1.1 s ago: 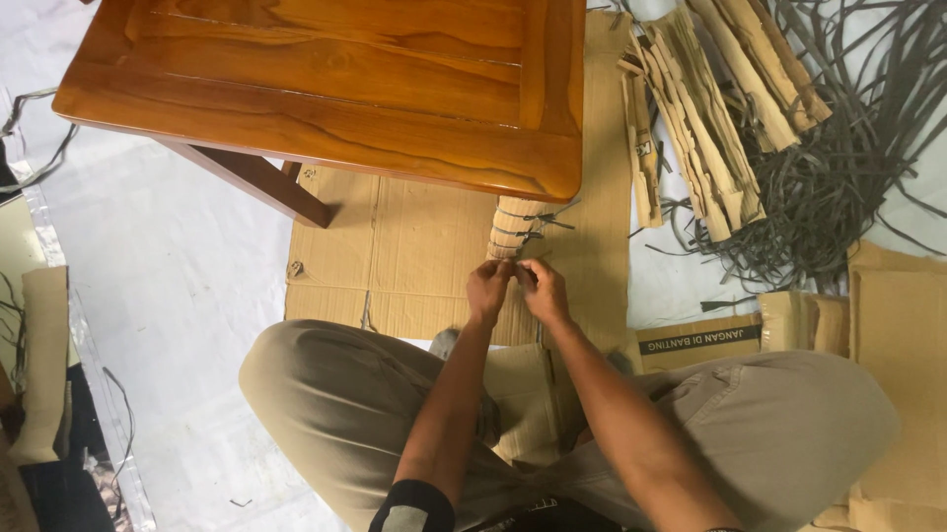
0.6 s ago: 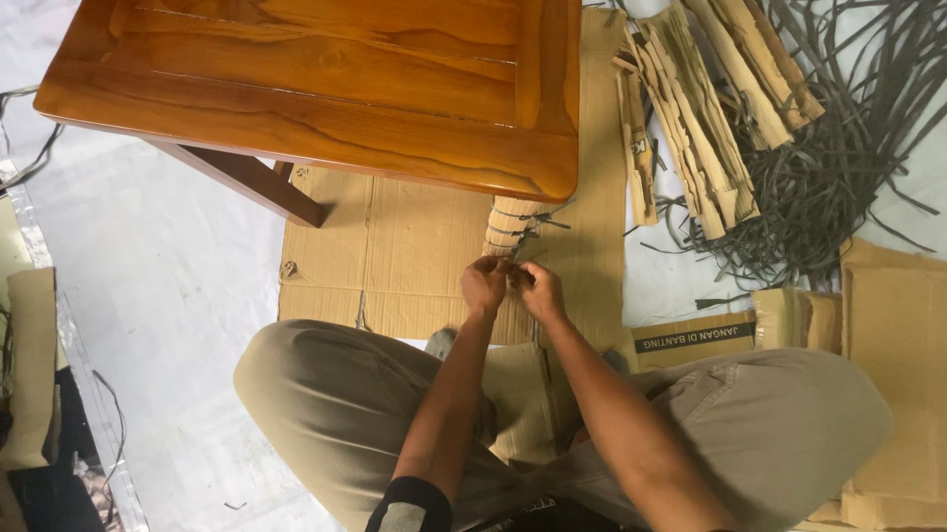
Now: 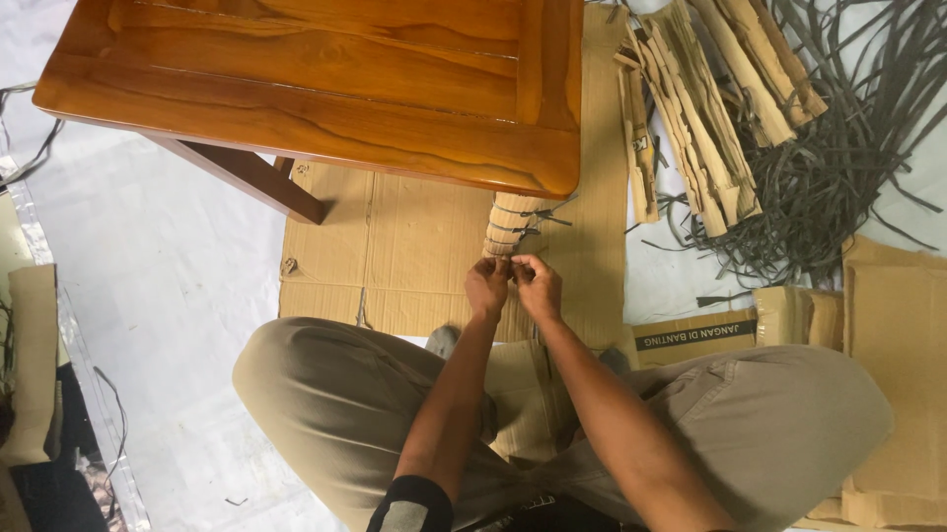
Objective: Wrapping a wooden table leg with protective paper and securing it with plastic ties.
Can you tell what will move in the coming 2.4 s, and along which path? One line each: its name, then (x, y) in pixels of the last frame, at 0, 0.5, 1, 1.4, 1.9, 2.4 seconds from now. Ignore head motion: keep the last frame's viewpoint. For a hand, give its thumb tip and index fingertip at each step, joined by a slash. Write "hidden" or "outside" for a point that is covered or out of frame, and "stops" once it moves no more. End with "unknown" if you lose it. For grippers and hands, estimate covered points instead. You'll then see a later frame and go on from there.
left hand: (504, 258)/(505, 268) (503, 264)/(502, 259) (499, 261)/(495, 264) (495, 260)/(495, 265) (489, 261)/(483, 256) (356, 158)/(359, 157)
right hand: (516, 266)/(513, 260) (514, 269)/(510, 261) (522, 272)/(522, 265) (534, 257)/(535, 258) (548, 248)/(548, 241) (619, 188)/(616, 150)

